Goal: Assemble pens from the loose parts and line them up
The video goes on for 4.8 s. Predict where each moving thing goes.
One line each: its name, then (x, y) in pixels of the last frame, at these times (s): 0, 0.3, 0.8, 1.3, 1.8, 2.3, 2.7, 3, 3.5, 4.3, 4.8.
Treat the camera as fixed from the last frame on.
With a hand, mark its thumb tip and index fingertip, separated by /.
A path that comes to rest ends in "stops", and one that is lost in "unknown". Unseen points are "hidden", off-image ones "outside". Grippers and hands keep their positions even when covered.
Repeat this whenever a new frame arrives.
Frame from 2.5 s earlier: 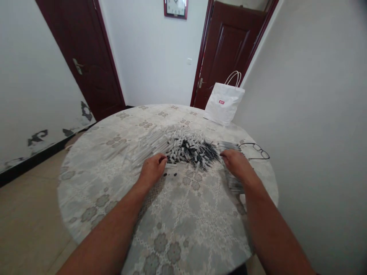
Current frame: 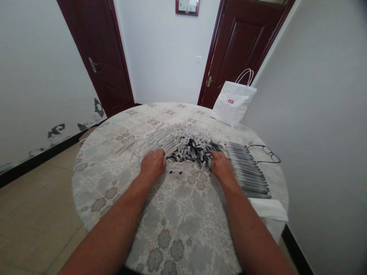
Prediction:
translucent pen barrel: hidden (168, 154) (173, 150) (174, 151) (175, 150) (174, 149) (178, 154) (177, 158) (177, 159) (163, 151) (164, 149)
black ink refill: hidden (208, 155) (213, 148) (206, 150) (205, 149) (199, 148) (192, 156) hidden hidden hidden hidden
left hand: (164, 159)/(164, 157) (169, 154)/(170, 153) (169, 148)/(168, 148) (171, 150)/(171, 149) (170, 149)/(170, 150) (169, 148)/(168, 148) (172, 151)/(173, 151) (178, 156)/(180, 157) (178, 157)/(178, 159) (162, 146)/(166, 149) (164, 146)/(165, 149)
right hand: (215, 159)/(210, 152) (213, 161)/(207, 155) (213, 151)/(212, 147) (210, 150)/(214, 146) (212, 150)/(218, 148) (209, 150)/(212, 150) (194, 159)/(192, 156) (189, 169)/(189, 164) (185, 168)/(188, 168) (204, 162)/(200, 159) (207, 161)/(205, 159)

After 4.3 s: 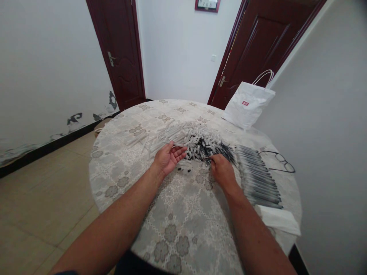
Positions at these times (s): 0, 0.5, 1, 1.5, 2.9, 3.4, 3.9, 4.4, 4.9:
translucent pen barrel: (174, 147) (175, 145) (174, 145) (174, 145) (185, 150) (185, 151) (187, 152) stops
small black pen tip: (179, 170) (179, 170) (179, 170) (179, 170) (199, 157) (199, 157) hidden hidden hidden
left hand: (174, 142)/(177, 145) (176, 142)/(176, 145) (176, 141)/(175, 145) (176, 142)/(175, 146) (188, 151)/(186, 151) (190, 152)/(188, 152) (192, 154)/(190, 154) stops
right hand: (214, 162)/(209, 159) (216, 162)/(214, 160) (210, 165)/(206, 163) (209, 166)/(206, 163) (202, 158)/(201, 156) (200, 159)/(200, 157) (203, 158)/(199, 165) (202, 161)/(200, 162) (200, 163)/(200, 161)

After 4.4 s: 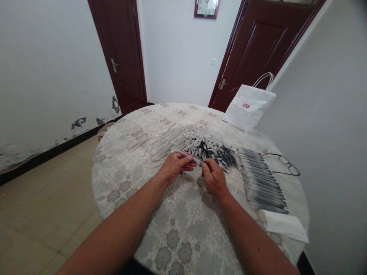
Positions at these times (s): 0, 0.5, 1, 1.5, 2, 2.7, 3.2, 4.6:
translucent pen barrel: (189, 156) (190, 156) (189, 157) (189, 156) (190, 157) (202, 148) (209, 154) (207, 155)
left hand: (193, 157)/(192, 157) (194, 158)/(192, 158) (194, 158)/(192, 158) (194, 158)/(192, 158) (194, 158)/(193, 159) (185, 153)/(185, 155) (191, 168)/(192, 165) (188, 154)/(188, 151)
right hand: (204, 164)/(202, 166) (202, 166)/(202, 164) (203, 166)/(203, 165) (204, 166)/(203, 165) (204, 165)/(202, 171) (214, 159)/(211, 159) (222, 157)/(221, 155) (223, 157)/(222, 156)

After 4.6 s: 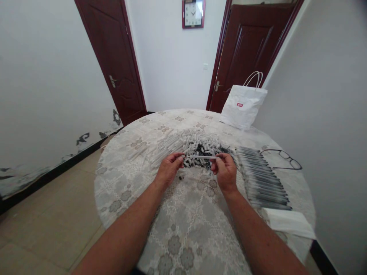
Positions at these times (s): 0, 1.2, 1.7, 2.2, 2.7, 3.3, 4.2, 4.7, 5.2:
translucent pen barrel: (202, 157) (193, 160) (185, 162) (188, 162) (201, 166) (257, 167) hidden hidden hidden
left hand: (183, 158)/(184, 155) (179, 155)/(178, 156) (174, 153)/(173, 154) (177, 153)/(176, 154) (189, 161)/(190, 163) (186, 160)/(185, 163) (174, 155)/(175, 154) (156, 155)/(159, 154) (155, 175)/(157, 171)
right hand: (217, 158)/(217, 157) (207, 163)/(207, 161) (196, 172)/(192, 167) (197, 168)/(195, 169) (213, 170)/(211, 169) (267, 171)/(262, 169) (203, 173)/(204, 171) (205, 173)/(206, 173) (209, 172)/(207, 171)

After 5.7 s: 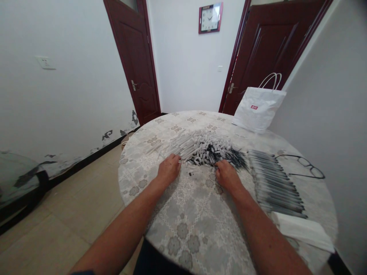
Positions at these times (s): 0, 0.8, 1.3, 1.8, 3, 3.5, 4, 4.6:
black ink refill: hidden hidden (219, 162) (226, 156) (201, 166) (201, 166) (202, 166) hidden
left hand: (180, 164)/(181, 160) (191, 155)/(191, 153) (193, 159)/(193, 153) (187, 152)/(187, 155) (188, 152)/(187, 153) (192, 155)/(191, 155) (194, 157)/(193, 158) (194, 157)/(193, 159)
right hand: (219, 169)/(215, 167) (222, 164)/(222, 158) (219, 166)/(217, 165) (227, 156)/(225, 158) (205, 173)/(207, 175) (207, 172)/(209, 174) (205, 170)/(202, 167) (206, 167)/(204, 166)

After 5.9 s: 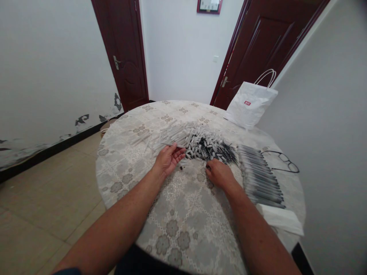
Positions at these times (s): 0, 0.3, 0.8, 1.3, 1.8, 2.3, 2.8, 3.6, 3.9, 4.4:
translucent pen barrel: (175, 147) (178, 147) (172, 146) (173, 146) (184, 150) (185, 151) (185, 152) (186, 152) stops
small black pen tip: (181, 168) (181, 168) (181, 168) (187, 166) (198, 156) (198, 157) (197, 158) (199, 158) hidden hidden
left hand: (177, 144)/(176, 148) (179, 146)/(177, 148) (175, 143)/(173, 146) (179, 145)/(177, 147) (189, 153)/(188, 152) (190, 154)/(190, 152) (191, 155)/(190, 153) stops
right hand: (208, 169)/(209, 170) (209, 168)/(209, 168) (190, 170)/(184, 163) (189, 168)/(188, 168) (199, 160)/(200, 157) (198, 160)/(199, 158) (198, 161)/(198, 158) (199, 161)/(200, 158) (201, 159)/(198, 166) (201, 160)/(198, 167)

